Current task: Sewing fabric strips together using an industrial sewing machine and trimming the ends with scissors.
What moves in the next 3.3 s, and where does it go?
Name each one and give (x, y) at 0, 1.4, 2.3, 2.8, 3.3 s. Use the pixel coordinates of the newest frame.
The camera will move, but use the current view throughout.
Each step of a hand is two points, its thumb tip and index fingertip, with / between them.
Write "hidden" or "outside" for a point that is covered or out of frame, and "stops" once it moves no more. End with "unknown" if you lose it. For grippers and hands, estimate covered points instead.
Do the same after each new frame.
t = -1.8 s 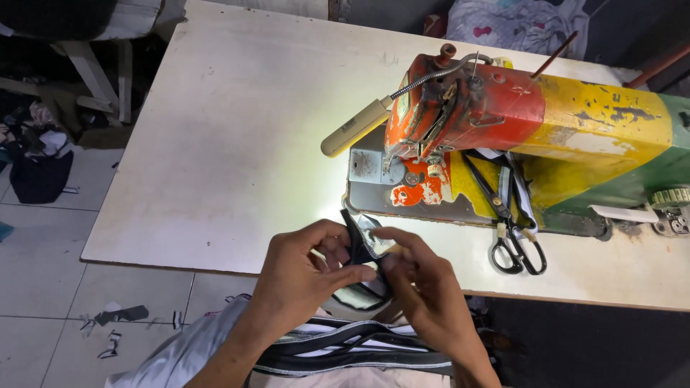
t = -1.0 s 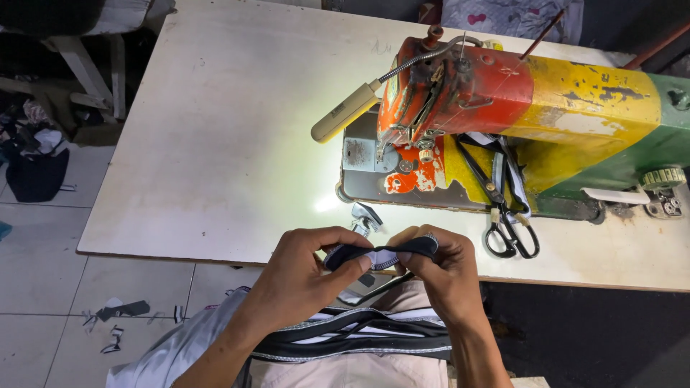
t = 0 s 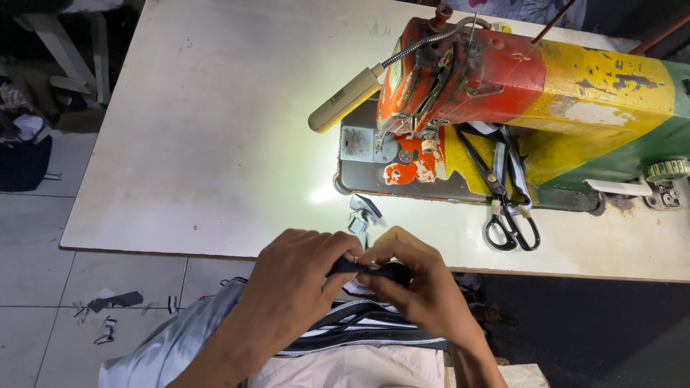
black and white fabric band: (367, 269) (374, 280) (493, 211) (494, 178) (507, 156)
left hand: (353, 273)/(352, 258) (361, 260)/(375, 222) (481, 164)/(485, 135) (480, 132)/(457, 137) (371, 233)/(372, 203)
right hand: (358, 280)/(354, 261) (356, 297)/(367, 244) (497, 265)/(515, 227) (490, 212)/(504, 197) (488, 187)/(507, 165)

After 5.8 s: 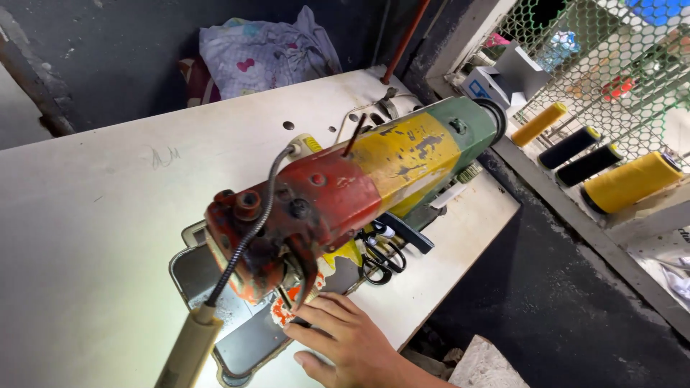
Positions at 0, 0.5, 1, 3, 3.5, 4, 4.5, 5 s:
small metal bobbin: hidden hidden hidden (473, 170) (489, 169) hidden hidden hidden
right hand: (295, 349)/(287, 329) (300, 351)/(289, 329) outside (477, 170)/(470, 161) (487, 171)/(492, 161) (459, 156)/(459, 154) (463, 165)/(457, 153) (385, 274)/(369, 261)

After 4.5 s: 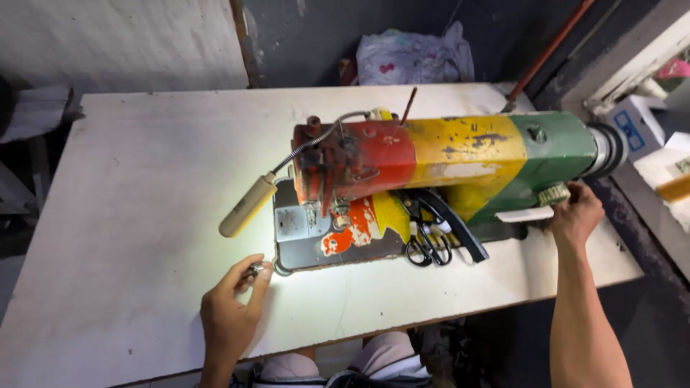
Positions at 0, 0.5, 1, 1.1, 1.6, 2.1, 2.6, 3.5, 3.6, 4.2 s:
metal bobbin case: (256, 269) (246, 275) (249, 270) (275, 279) hidden hidden hidden hidden hidden hidden
small metal bobbin: hidden hidden (356, 275) (359, 273) (557, 230) hidden hidden hidden hidden hidden
left hand: (265, 273)/(262, 261) (260, 274)/(259, 265) (269, 273)/(278, 265) (302, 269)/(306, 270) (424, 301)/(443, 297) (568, 270)/(589, 264) (575, 269)/(597, 262) (568, 271)/(594, 266) stops
right hand: (568, 199)/(566, 184) (414, 243)/(407, 232) (341, 272)/(334, 273) (345, 274)/(339, 269) (549, 237)/(542, 232) (558, 190)/(562, 192) (554, 193)/(550, 190) (564, 187)/(558, 178) (555, 194)/(551, 188) (563, 185)/(563, 186)

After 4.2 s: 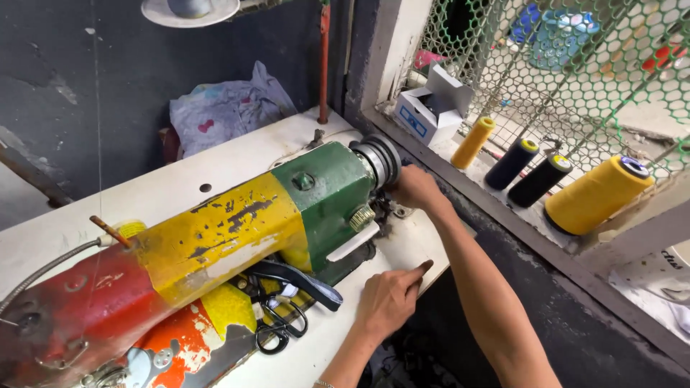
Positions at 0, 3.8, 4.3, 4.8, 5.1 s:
left hand: (413, 281)/(432, 265) outside unknown
right hand: (388, 189)/(390, 189) (374, 207)/(384, 208) (374, 204)/(384, 205) (378, 205)/(386, 203) (380, 202)/(385, 205)

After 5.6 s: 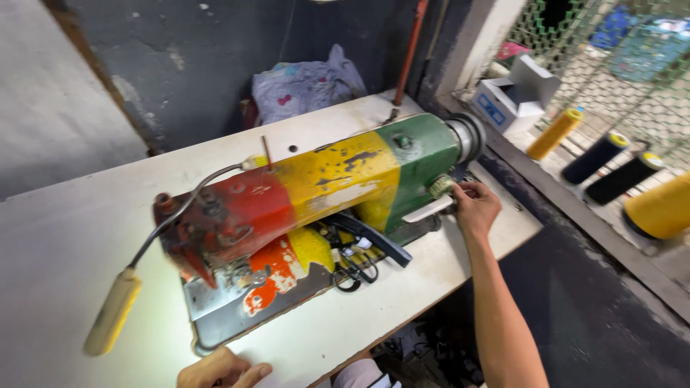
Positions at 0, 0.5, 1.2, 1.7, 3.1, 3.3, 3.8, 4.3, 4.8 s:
left hand: (269, 362)/(248, 377) (290, 323)/(269, 333) (288, 324)/(269, 336) (285, 323)/(266, 340) (292, 332)/(275, 350) stops

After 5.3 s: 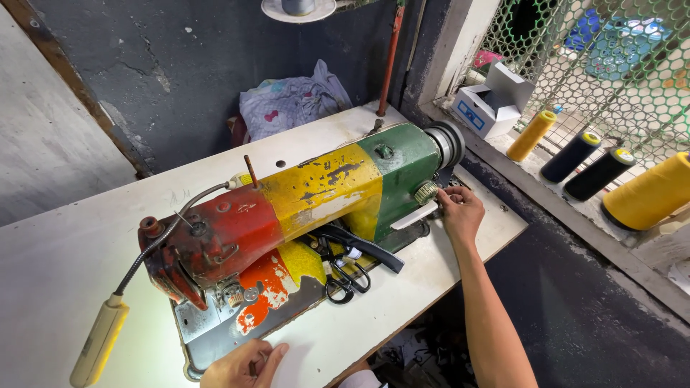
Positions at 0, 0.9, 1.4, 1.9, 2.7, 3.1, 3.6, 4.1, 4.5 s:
black-handled scissors: (337, 272) (337, 272) (337, 272) (337, 272) (337, 272) (338, 270) (332, 257) stops
metal bobbin case: (253, 368) (256, 366) (257, 365) (253, 369) hidden hidden (329, 319) (323, 315) (323, 315)
left hand: (285, 344)/(271, 364) (290, 347)/(276, 361) (289, 349)/(275, 359) (286, 348)/(276, 363) (288, 357)/(265, 376) (355, 318)/(335, 318) (356, 303)/(344, 314) (349, 300)/(345, 304) (347, 301)/(342, 305)

